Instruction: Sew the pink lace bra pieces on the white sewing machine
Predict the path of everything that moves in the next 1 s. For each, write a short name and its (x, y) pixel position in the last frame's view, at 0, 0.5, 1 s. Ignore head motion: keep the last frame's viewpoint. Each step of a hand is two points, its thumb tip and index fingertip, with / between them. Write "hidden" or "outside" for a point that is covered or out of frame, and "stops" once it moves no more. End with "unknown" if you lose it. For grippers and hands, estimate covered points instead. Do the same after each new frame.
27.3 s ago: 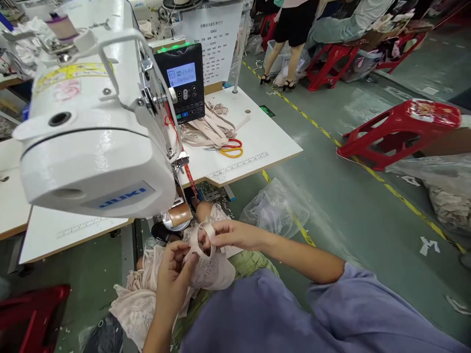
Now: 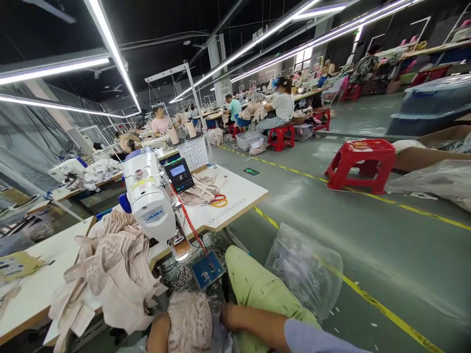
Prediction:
bundle of pink lace bra pieces: (190, 320) (213, 305) outside
clear plastic bag of bra pieces: (215, 331) outside outside
right hand: (213, 324)/(216, 329) outside/(176, 335) unknown

